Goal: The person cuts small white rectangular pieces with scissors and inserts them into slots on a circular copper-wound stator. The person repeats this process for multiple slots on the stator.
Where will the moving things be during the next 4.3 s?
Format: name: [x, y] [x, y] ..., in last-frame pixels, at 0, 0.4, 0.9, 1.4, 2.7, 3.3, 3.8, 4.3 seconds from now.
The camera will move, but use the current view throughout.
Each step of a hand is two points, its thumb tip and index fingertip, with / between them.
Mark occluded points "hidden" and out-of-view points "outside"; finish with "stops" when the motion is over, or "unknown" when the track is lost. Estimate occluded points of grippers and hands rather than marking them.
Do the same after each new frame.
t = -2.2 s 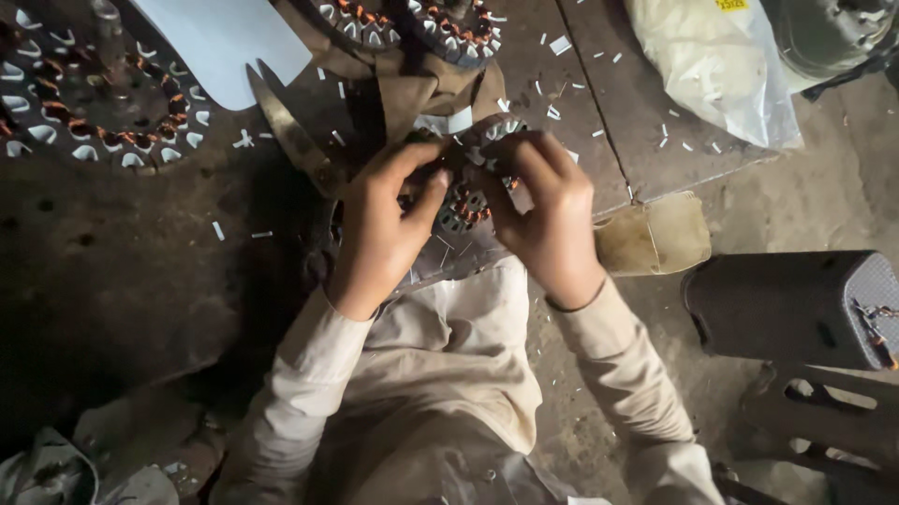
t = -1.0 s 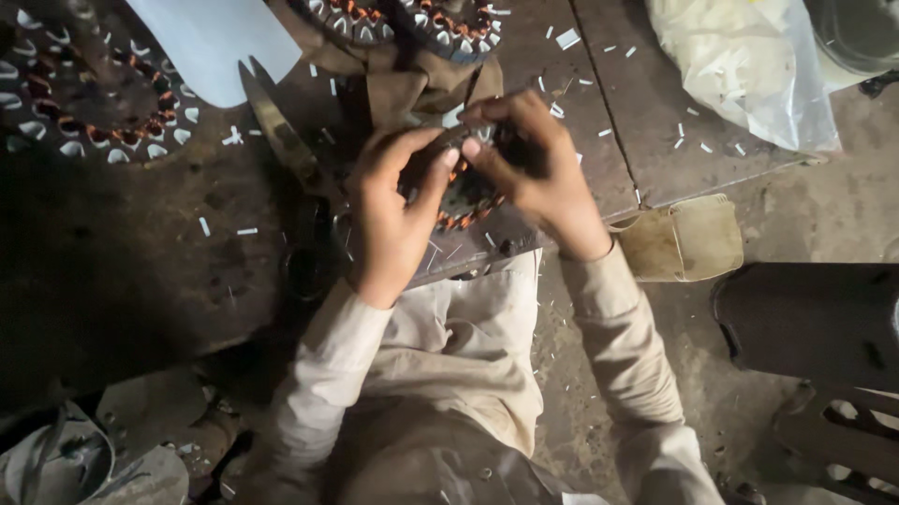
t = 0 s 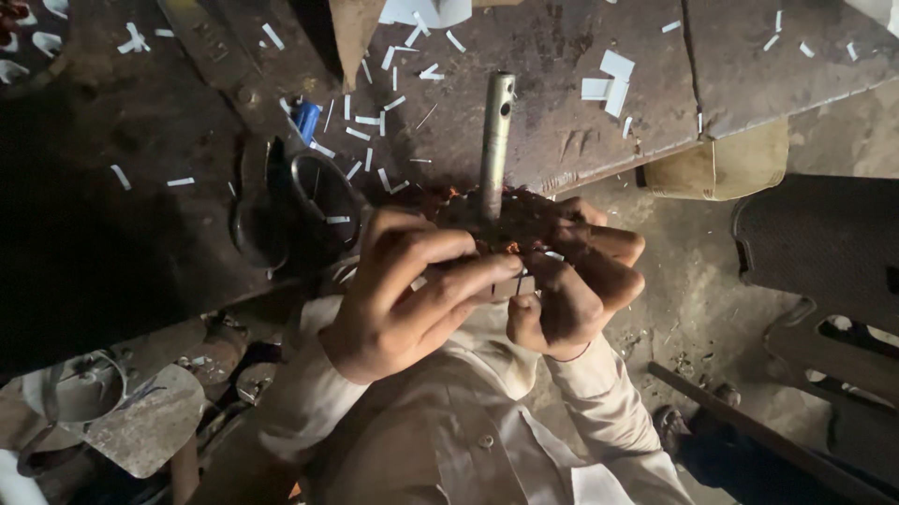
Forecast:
copper-wound stator with shaft: [494, 238] [498, 232] [485, 161] [433, 87] [444, 106] [472, 177] [472, 182] [475, 164]
small white rectangular piece: [524, 272] [529, 255] [497, 171] [447, 47] [453, 67] [497, 190] [500, 192] [507, 173]
left hand: [478, 293]/[505, 259] [496, 285]/[504, 248] [490, 182]/[490, 129] [441, 74]/[453, 10] [455, 93]/[454, 40] [479, 203]/[466, 153] [484, 208]/[474, 152] [490, 181]/[484, 139]
right hand: [517, 283]/[526, 247] [529, 263]/[537, 236] [519, 168]/[540, 128] [478, 45]/outside [480, 89]/[497, 40] [497, 193]/[524, 148] [494, 196]/[520, 149] [502, 174]/[525, 128]

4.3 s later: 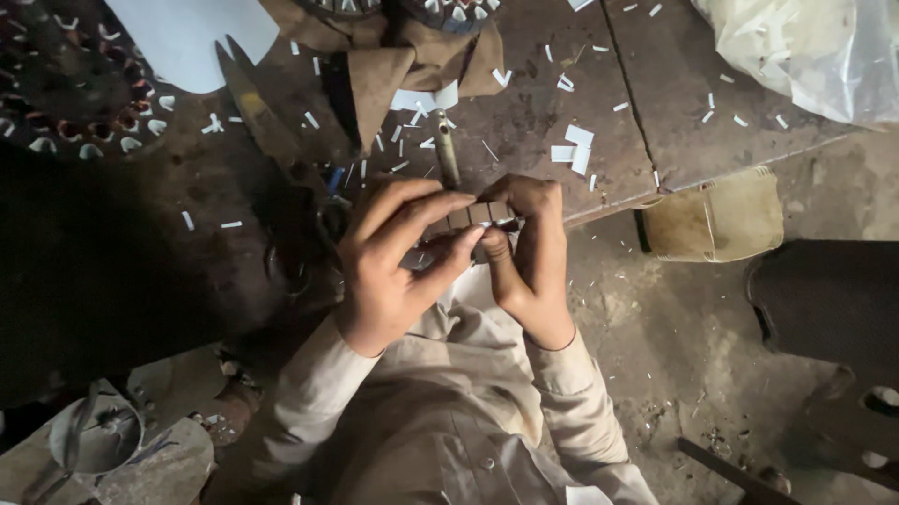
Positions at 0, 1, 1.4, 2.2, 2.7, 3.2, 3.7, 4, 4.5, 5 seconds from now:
copper-wound stator with shaft: [464, 224] [444, 158] stops
large metal scissors: [295, 166] [295, 166] [295, 166] [299, 174] [325, 247] [351, 358] [367, 344] [371, 341] [380, 343] [373, 352]
small white rectangular piece: [580, 159] [580, 159] [470, 204] [198, 316] [187, 285] [181, 304] [224, 314] [224, 310] [233, 311] [229, 329]
left hand: [468, 231]/[460, 199] [571, 206]/[586, 171] [569, 150]/[572, 144] [215, 326]/[198, 289] [220, 284]/[214, 262] [206, 314]/[188, 298] [248, 319]/[237, 303] [245, 317]/[239, 304] [257, 317]/[249, 304] [255, 327]/[245, 322]
right hand: [479, 227]/[497, 194] [454, 328]/[456, 307] [443, 373]/[444, 369] [304, 291]/[314, 244] [322, 310]/[341, 261] [370, 432]/[378, 380] [351, 386]/[371, 363] [371, 373]/[368, 358] [383, 375]/[386, 362] [376, 397]/[360, 369]

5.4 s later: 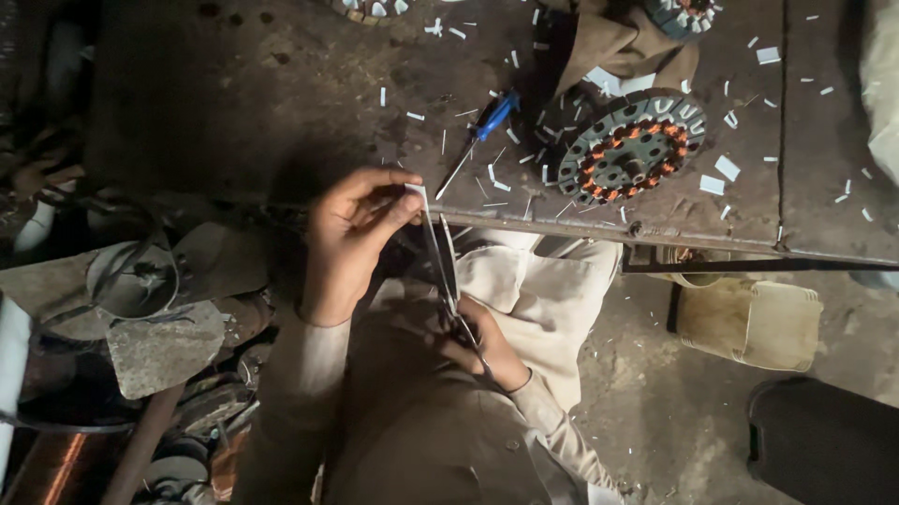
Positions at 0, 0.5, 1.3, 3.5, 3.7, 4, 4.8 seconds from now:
large metal scissors: [449, 297] [453, 297] [454, 284] hidden hidden [476, 78] [476, 78]
small white rectangular piece: [416, 195] [419, 182] [427, 174] hidden hidden hidden hidden
left hand: [414, 203]/[413, 182] [422, 197]/[409, 176] [421, 190]/[421, 156] [622, 303]/[618, 292] [603, 261]/[597, 250] [521, 202]/[510, 194] [576, 132]/[591, 78]

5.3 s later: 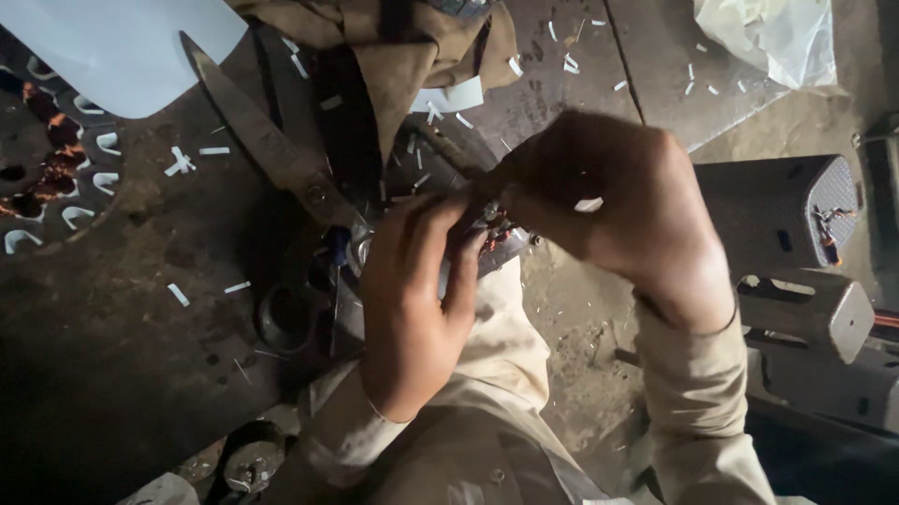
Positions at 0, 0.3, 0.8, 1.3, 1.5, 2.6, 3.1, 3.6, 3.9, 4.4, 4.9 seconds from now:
copper-wound stator with shaft: [485, 217] [491, 220] [506, 231] [552, 277] [556, 260] [513, 176] stops
large metal scissors: [312, 194] [312, 194] [312, 194] [312, 194] [312, 194] [312, 194] [337, 182] [447, 349] [430, 334] stops
small white rectangular piece: [494, 213] [510, 207] [508, 227] [592, 299] hidden hidden hidden hidden hidden hidden hidden
small white rectangular piece: [600, 159] [600, 159] [600, 159] [600, 159] [600, 159] hidden [275, 350] [267, 330] [361, 297] [373, 312] [377, 301]
left hand: [474, 239]/[462, 200] [504, 248]/[466, 195] [495, 245]/[476, 203] [572, 334]/[565, 290] [560, 294]/[543, 245] [627, 300]/[648, 280] [305, 381]/[297, 372] [279, 362]/[260, 348] [372, 326]/[358, 306] [385, 342]/[374, 332] [379, 333]/[373, 319]
right hand: [508, 195]/[511, 168] [525, 223]/[535, 163] [515, 232]/[533, 184] [584, 315]/[624, 297] [572, 285]/[600, 251] [677, 362]/[679, 354] [345, 319]/[359, 233] [447, 422]/[479, 373] [447, 402]/[447, 370] [417, 383]/[424, 359] [420, 387]/[423, 355]

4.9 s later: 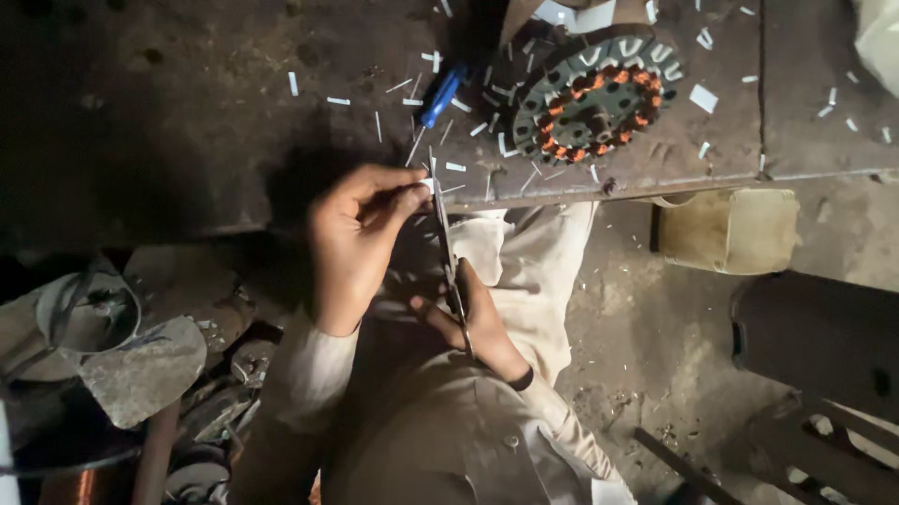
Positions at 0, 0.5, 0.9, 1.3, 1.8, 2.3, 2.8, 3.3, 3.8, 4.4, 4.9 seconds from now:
large metal scissors: [451, 269] [453, 271] [446, 262] [464, 268] [441, 277] [445, 269] [433, 92] [402, 57] stops
small white rectangular piece: [424, 185] [443, 200] [445, 197] [431, 199] [403, 162] [429, 153] [326, 102] [491, 174] [554, 194] [549, 217] [563, 166]
left hand: [417, 195]/[418, 179] [435, 212]/[435, 197] [443, 206]/[440, 191] [447, 216]/[439, 194] [396, 172]/[396, 143] [413, 176]/[412, 147] [318, 122]/[305, 96] [475, 192]/[478, 176] [537, 207]/[530, 201] [536, 224]/[522, 222] [497, 141]/[491, 108]
right hand: [422, 305]/[438, 278] [437, 302]/[440, 277] [431, 293]/[443, 289] [433, 315]/[451, 296] [416, 340]/[436, 316] [419, 319]/[441, 321] [436, 207]/[441, 158] [507, 194]/[512, 179] [569, 212]/[576, 199] [564, 217]/[571, 209] [569, 161]/[581, 135]

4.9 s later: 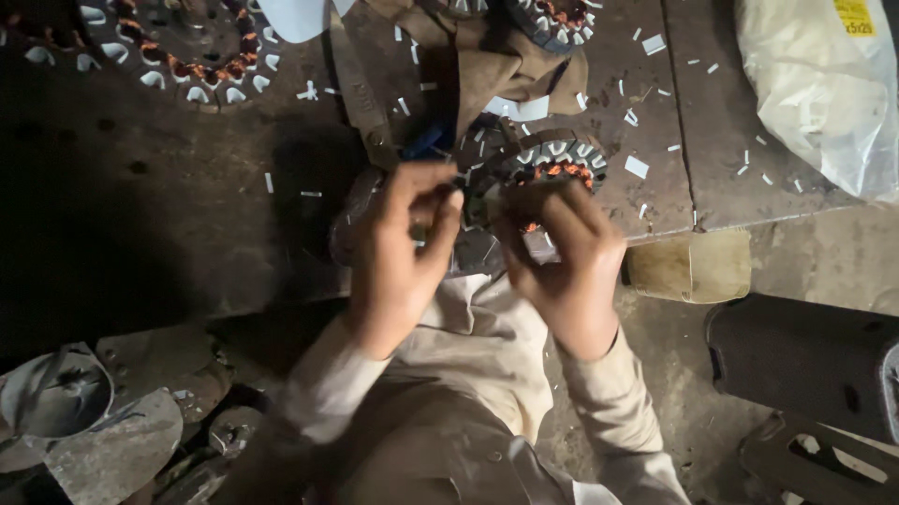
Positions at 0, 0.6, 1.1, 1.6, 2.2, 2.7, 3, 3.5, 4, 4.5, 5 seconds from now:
copper-wound stator with shaft: [537, 182] [503, 178] [513, 173] [539, 179] [574, 231] [592, 280] [591, 278] [517, 195] [485, 144] stops
large metal scissors: [374, 140] [374, 140] [374, 140] [374, 140] [374, 140] [374, 140] [374, 140] [374, 140] [374, 140] [392, 162] [413, 245]
small white rectangular piece: [502, 224] [508, 167] [534, 157] [554, 155] [592, 219] [622, 269] [625, 264] hidden hidden hidden hidden
small white rectangular piece: [636, 167] [636, 167] [636, 167] [636, 167] [636, 167] [636, 167] [636, 167] [636, 167] [635, 243] [324, 248] [340, 225]
left hand: [447, 208]/[439, 182] [488, 183]/[490, 150] [514, 170]/[497, 130] [533, 170]/[520, 136] [578, 213]/[569, 173] [601, 292]/[618, 247] [598, 293]/[610, 253] [575, 172]/[587, 118] [538, 244]/[541, 217] [338, 257]/[326, 246] [341, 234]/[337, 214]
right hand: [503, 220]/[506, 200] [527, 149]/[530, 131] [526, 166]/[541, 119] [551, 168]/[567, 135] [582, 213]/[602, 181] [616, 285]/[644, 271] [619, 279]/[644, 266] [647, 175]/[658, 157] [629, 290]/[633, 245] [372, 267]/[403, 229] [412, 335]/[445, 295]

